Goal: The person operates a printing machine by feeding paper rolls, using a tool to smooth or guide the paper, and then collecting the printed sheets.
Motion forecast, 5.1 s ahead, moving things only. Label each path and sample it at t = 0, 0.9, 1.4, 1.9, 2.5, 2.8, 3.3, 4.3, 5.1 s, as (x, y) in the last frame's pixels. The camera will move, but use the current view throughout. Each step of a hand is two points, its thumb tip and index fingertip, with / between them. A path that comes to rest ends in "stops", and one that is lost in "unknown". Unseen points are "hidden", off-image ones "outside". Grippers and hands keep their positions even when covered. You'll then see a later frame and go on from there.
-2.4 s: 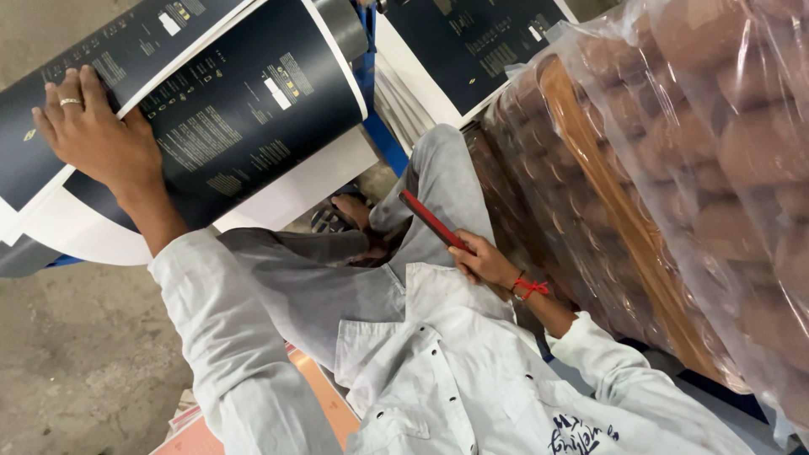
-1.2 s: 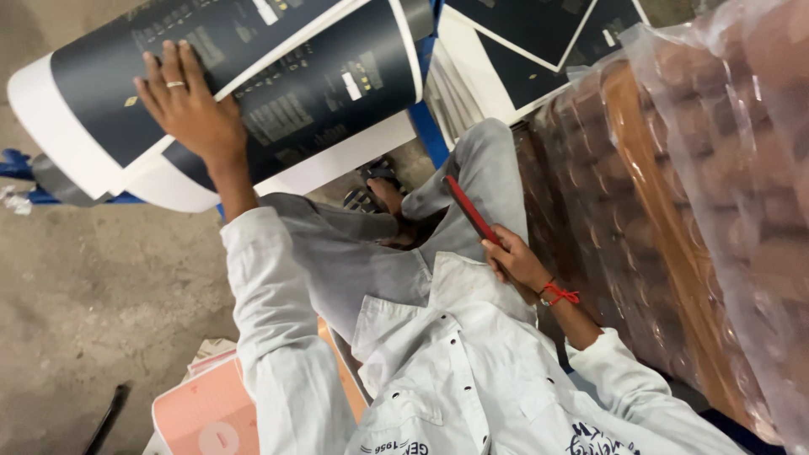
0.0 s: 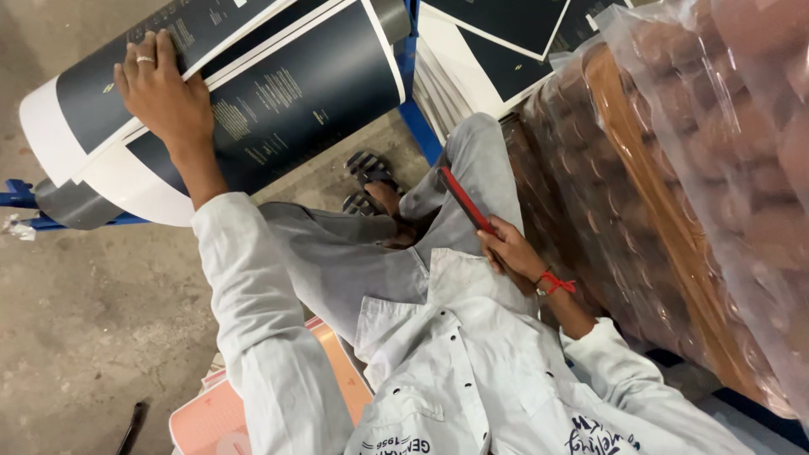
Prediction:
long red knife with wooden handle: (475, 217) (475, 207) (371, 94) (307, 174) (366, 169) (372, 171) (383, 137) (344, 176) (393, 116)
bunch of dark navy printed sheets: (158, 63) (173, 85) (201, 85) (230, 97) (172, 64) (206, 104) (119, 59) (205, 97) (198, 83)
roll of dark printed paper: (259, 114) (268, 130) (285, 139) (303, 146) (253, 119) (290, 149) (255, 90) (286, 172) (294, 133)
left hand: (184, 74)/(162, 33) (204, 102)/(176, 58) (221, 115)/(192, 67) (268, 151)/(214, 109) (170, 101)/(153, 61) (211, 132)/(192, 109) (151, 41)/(138, 10) (221, 150)/(198, 125) (206, 125)/(181, 99)
right hand: (479, 235)/(480, 238) (474, 226)/(472, 227) (398, 86)/(394, 92) (349, 169)/(348, 171) (372, 195)/(373, 200) (380, 192)/(375, 192) (389, 147)/(383, 134) (327, 186)/(328, 187) (376, 117)/(377, 121)

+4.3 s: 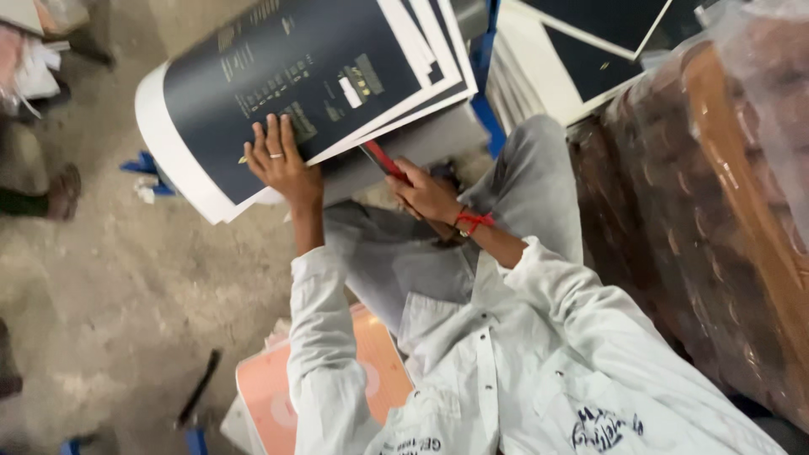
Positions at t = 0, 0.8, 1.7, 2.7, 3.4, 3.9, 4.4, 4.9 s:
long red knife with wooden handle: (398, 174) (451, 118) (408, 178) (495, 320) stops
bunch of dark navy printed sheets: (291, 88) (285, 76) (303, 82) (328, 71) (383, 102) (402, 81) (418, 61) (451, 80)
roll of dark printed paper: (354, 162) (363, 126) (368, 155) hidden hidden hidden hidden (260, 22)
left hand: (300, 138)/(282, 114) (289, 114)/(271, 90) (316, 155)/(289, 121) (343, 149)/(333, 113) (332, 234)/(309, 230) (298, 205)/(291, 194) (267, 221)/(295, 189) (296, 247)/(310, 217)
right hand: (390, 178)/(391, 179) (444, 114)/(445, 117) (401, 167)/(403, 170) (498, 195)/(488, 186) (498, 155)/(480, 143) (516, 108)/(522, 78) (640, 49)/(656, 14) (679, 69)/(697, 27)

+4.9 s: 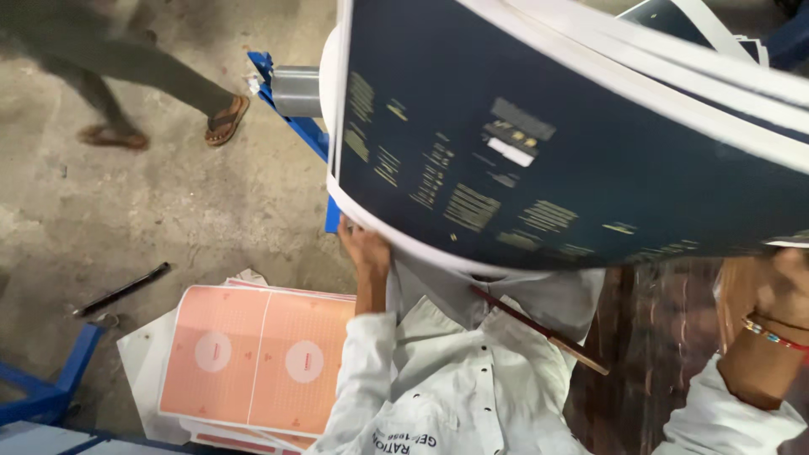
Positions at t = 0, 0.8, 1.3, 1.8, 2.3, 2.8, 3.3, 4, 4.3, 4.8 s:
bunch of dark navy printed sheets: (562, 158) (554, 183) (576, 181) (488, 63) (512, 119) (486, 145) (456, 116) (530, 105) (487, 149) (506, 144)
left hand: (340, 214)/(362, 198) (329, 144)/(337, 133) (390, 182)/(385, 161) (501, 225)/(501, 208) (493, 203)/(493, 193) (475, 260)/(475, 261) (415, 175)/(419, 166) (406, 50)/(379, 23) (275, 159)/(283, 151) (328, 161)/(318, 154)
right hand: (742, 243)/(769, 220) (749, 230)/(776, 201) (727, 264)/(752, 232) (656, 103)/(665, 46) (485, 162)/(441, 118) (481, 66)/(457, 22) (561, 23)/outside (635, 153)/(627, 150) (687, 213)/(671, 233) (634, 226)/(645, 217)

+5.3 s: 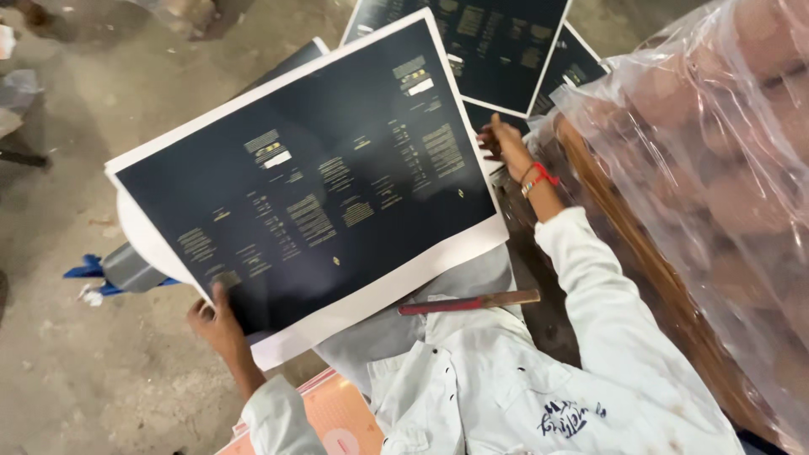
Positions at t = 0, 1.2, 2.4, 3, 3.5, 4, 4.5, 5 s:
long red knife with wooden handle: (468, 303) (468, 303) (455, 298) (538, 270) (438, 256) (379, 269) (379, 263) (380, 261)
bunch of dark navy printed sheets: (322, 190) (458, 146) stops
single dark navy printed sheet: (487, 44) outside (281, 237) (308, 231) (298, 223) (222, 264) (231, 253) (234, 239)
right hand: (491, 105)/(478, 121) outside (476, 298)/(476, 273) (560, 289)/(561, 276) (446, 281)/(456, 276) (393, 290)/(407, 286) stops

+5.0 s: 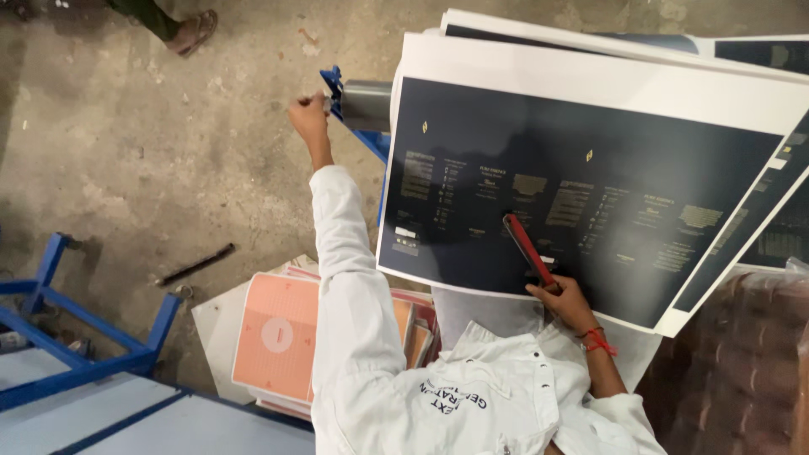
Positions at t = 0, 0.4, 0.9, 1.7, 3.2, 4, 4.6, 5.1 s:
long red knife with wooden handle: (535, 259) (535, 258) (532, 249) (528, 250) (719, 387) (638, 353) (686, 418) (664, 388)
single dark navy printed sheet: (582, 183) (578, 178) (572, 173) (577, 176) (561, 175) (550, 179) (525, 183) (510, 192)
left hand: (322, 74)/(298, 86) (365, 159)/(369, 161) (422, 231)/(395, 210) (422, 277)/(407, 261) (533, 288)/(534, 283) (516, 287)/(518, 288) (500, 271)/(490, 255) (505, 269)/(495, 252)
right hand: (527, 288)/(539, 296) (529, 287)/(538, 293) (527, 280)/(536, 288) (524, 279)/(531, 285) (684, 389)/(688, 395) (634, 365)/(639, 368) (675, 413)/(679, 422) (674, 410)/(682, 402)

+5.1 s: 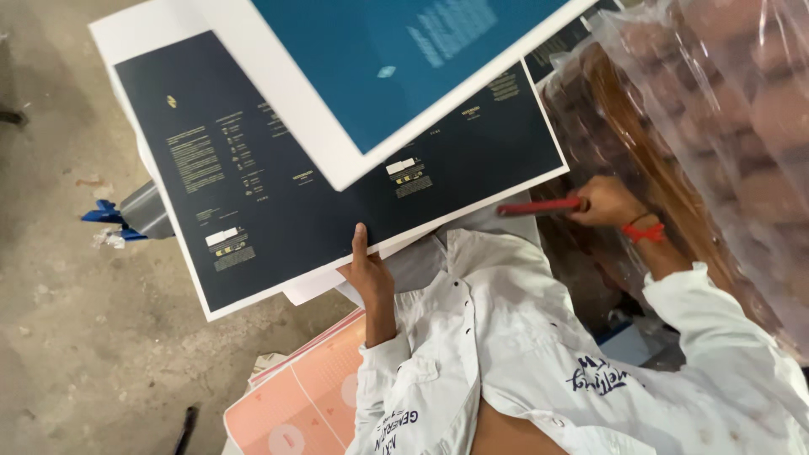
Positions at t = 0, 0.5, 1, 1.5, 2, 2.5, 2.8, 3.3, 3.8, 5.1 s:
long red knife with wooden handle: (554, 205) (576, 124) (609, 5) (504, 22) (428, 96) (359, 163) (345, 191) (382, 150) (532, 105) (430, 140)
single dark navy printed sheet: (303, 171) (303, 158) (245, 219) (415, 215) (434, 130) (275, 176) (272, 201) (319, 162) (367, 145) (265, 217)
teal printed sheet: (404, 57) (404, 57) (404, 57) (295, 83) (172, 181) outside outside outside hidden hidden
left hand: (361, 230)/(345, 224) (378, 233)/(370, 226) (355, 252)/(360, 261) (338, 219)/(324, 198) (248, 255)/(230, 251) outside outside outside (245, 242)/(204, 255) (230, 370)/(231, 368)
right hand: (570, 214)/(570, 203) (556, 90)/(561, 89) (629, 21)/(571, 50) (491, 100)/(489, 85) (411, 174)/(407, 173) (363, 188)/(379, 193) (350, 214)/(369, 217) (381, 177)/(395, 184) (510, 141)/(514, 138) (433, 171)/(440, 166)

